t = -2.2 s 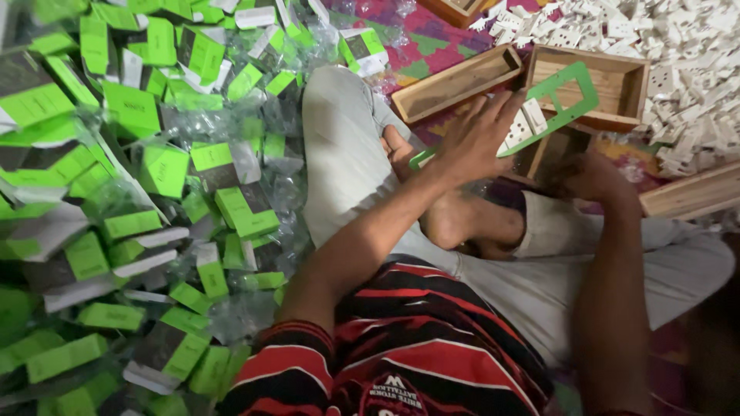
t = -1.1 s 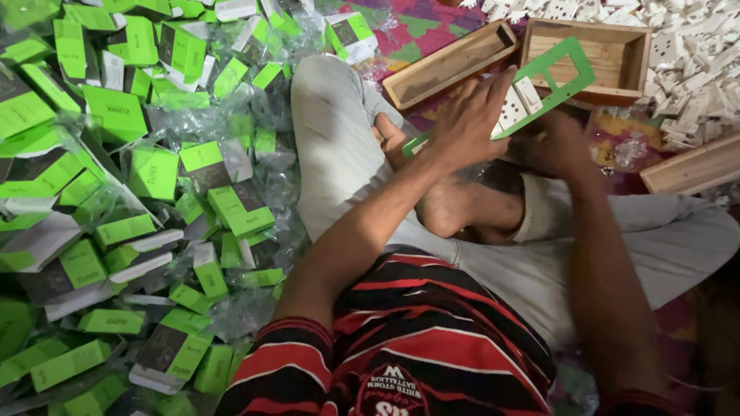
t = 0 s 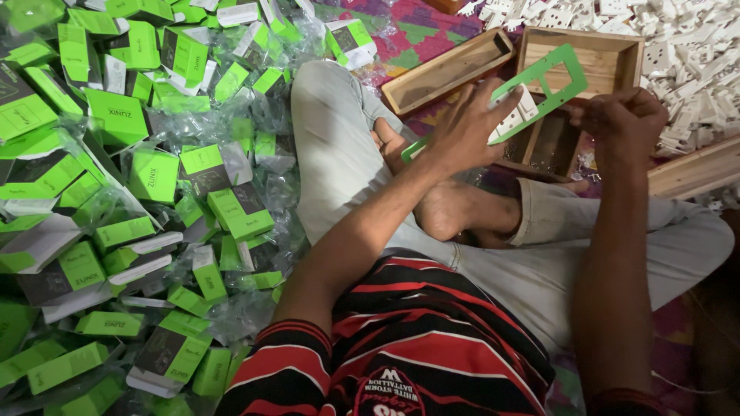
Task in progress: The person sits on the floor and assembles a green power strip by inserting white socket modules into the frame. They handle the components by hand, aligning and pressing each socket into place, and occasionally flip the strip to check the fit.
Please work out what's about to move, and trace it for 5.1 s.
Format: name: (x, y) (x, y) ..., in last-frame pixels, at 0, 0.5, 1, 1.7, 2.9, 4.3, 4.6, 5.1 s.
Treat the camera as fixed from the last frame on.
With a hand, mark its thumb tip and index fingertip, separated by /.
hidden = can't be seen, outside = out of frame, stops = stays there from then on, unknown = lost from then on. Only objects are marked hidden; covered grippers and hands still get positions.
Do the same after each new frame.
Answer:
green power strip faceplate with white sockets: (499, 116) (501, 114) (500, 115) (502, 117) (506, 129) (498, 128) (495, 128) (492, 126)
left hand: (500, 144)/(521, 87) (497, 143)/(511, 83) (501, 141)/(507, 80) (501, 148)/(511, 74) (501, 156)/(525, 87) (498, 157)/(522, 85) (493, 150)/(525, 83) (492, 134)/(524, 77)
right hand: (598, 96)/(607, 99) (545, 104)/(548, 100) (528, 111)/(536, 106) (529, 112)/(533, 108) (545, 109)/(545, 104) (531, 112)/(533, 101) (528, 111)/(532, 102) (522, 106)/(528, 104)

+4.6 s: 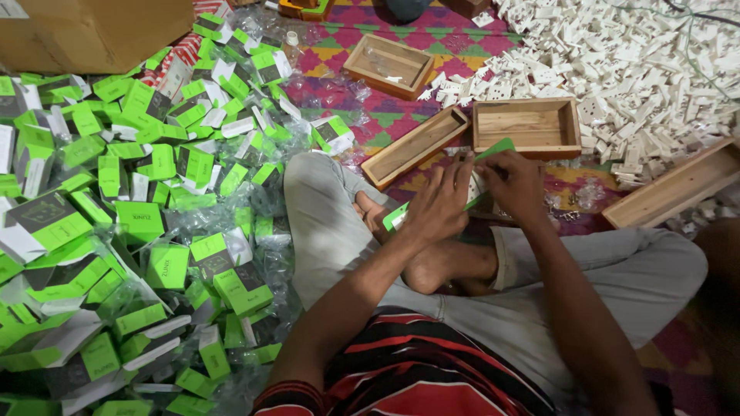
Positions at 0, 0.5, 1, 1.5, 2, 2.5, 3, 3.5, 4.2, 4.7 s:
left hand: (458, 207)/(467, 151) (453, 194)/(464, 147) (482, 203)/(470, 151) (479, 163)/(475, 157) (480, 171)/(478, 165) (479, 167)/(464, 166) (476, 165)/(463, 168) (474, 168)/(469, 165) (473, 169)/(462, 169) (472, 171)/(467, 163)
right hand: (482, 170)/(483, 163) (477, 167)/(483, 164) (522, 141)/(514, 142) (521, 144)/(511, 152) (520, 147)/(509, 156) (519, 147)/(507, 156) (517, 149)/(505, 156) (517, 148)/(506, 153) stops

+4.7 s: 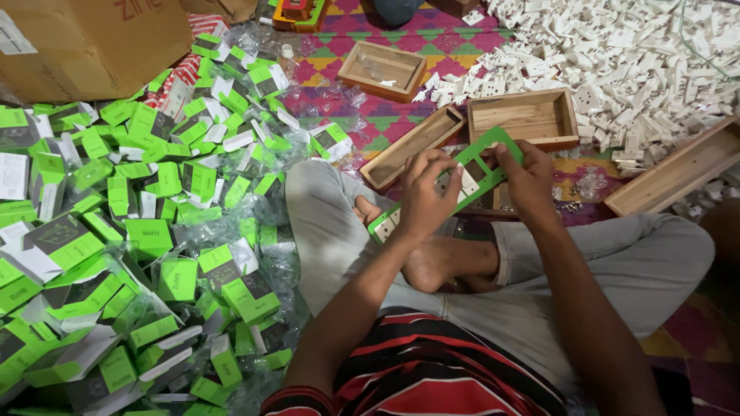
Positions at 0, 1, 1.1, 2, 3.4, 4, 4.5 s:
left hand: (458, 172)/(452, 165) (455, 172)/(443, 171) (454, 171)/(442, 168) (453, 171)/(449, 164) (446, 171)/(445, 169) (449, 172)/(442, 170) (448, 173)/(437, 169)

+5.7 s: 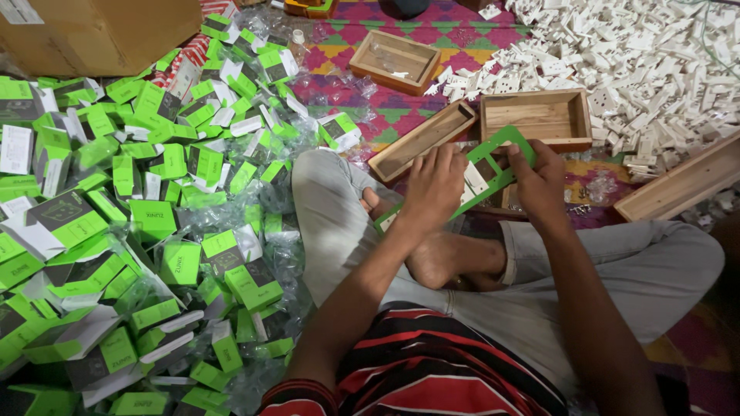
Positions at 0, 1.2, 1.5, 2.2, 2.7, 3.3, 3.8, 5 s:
green power strip faceplate with white sockets: (459, 191) (457, 192) (457, 193) (453, 193) (457, 193) (419, 173) (456, 183) (488, 186)
left hand: (462, 168)/(459, 159) (455, 172)/(464, 161) (466, 167)/(456, 156) (461, 167)/(457, 162) (460, 166)/(445, 175) (414, 134)/(427, 148) (463, 151)/(455, 149) (482, 169)/(505, 159)
right hand: (511, 146)/(501, 149) (509, 147)/(500, 150) (510, 148)/(500, 150) (508, 148)/(499, 148) (516, 143)/(501, 147) (522, 190)/(525, 179) (515, 188)/(517, 181) (518, 160)/(522, 157)

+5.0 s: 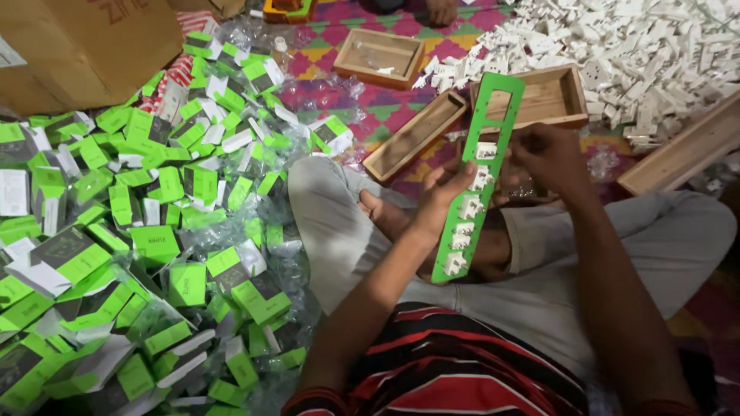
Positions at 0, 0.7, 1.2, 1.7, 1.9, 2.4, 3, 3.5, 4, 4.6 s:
green power strip faceplate with white sockets: (479, 179) (470, 176) (468, 176) (468, 176) (467, 175) (444, 162) (448, 166) (448, 167) (446, 165) (452, 168)
left hand: (470, 162)/(495, 148) (455, 159)/(485, 150) (454, 159)/(477, 149) (458, 160)/(478, 154) (453, 159)/(475, 151) (430, 144)/(447, 142) (440, 146)/(454, 147) (441, 145)/(454, 146) (441, 145)/(453, 149) (440, 148)/(461, 147)
right hand: (513, 145)/(517, 141) (496, 155)/(497, 145) (493, 156)/(497, 146) (484, 164)/(496, 159) (490, 159)/(496, 154) (522, 187)/(529, 179) (512, 189)/(514, 182) (514, 187)/(509, 176) (533, 173)/(525, 173) (501, 147)/(500, 141)

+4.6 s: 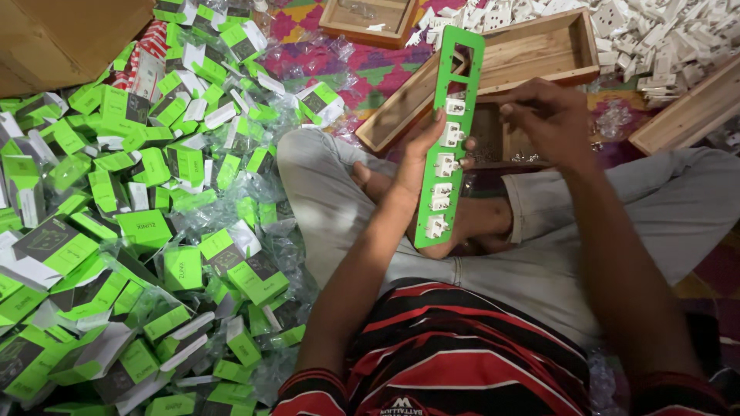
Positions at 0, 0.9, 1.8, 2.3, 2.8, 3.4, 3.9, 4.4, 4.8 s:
green power strip faceplate with white sockets: (451, 136) (456, 139) (460, 147) (463, 149) (461, 157) (469, 158) stops
left hand: (438, 115)/(461, 112) (448, 116)/(463, 115) (463, 122)/(469, 116) (468, 121)/(469, 120) (469, 128)/(468, 126) (479, 122)/(481, 117) (485, 122)/(486, 120) stops
right hand: (505, 109)/(503, 103) (481, 116)/(481, 107) (481, 115)/(482, 115) (484, 113)/(483, 121) (484, 120)/(484, 121) (493, 126)/(494, 120) (501, 118)/(499, 128) (494, 122)/(499, 127) (495, 123)/(504, 130)

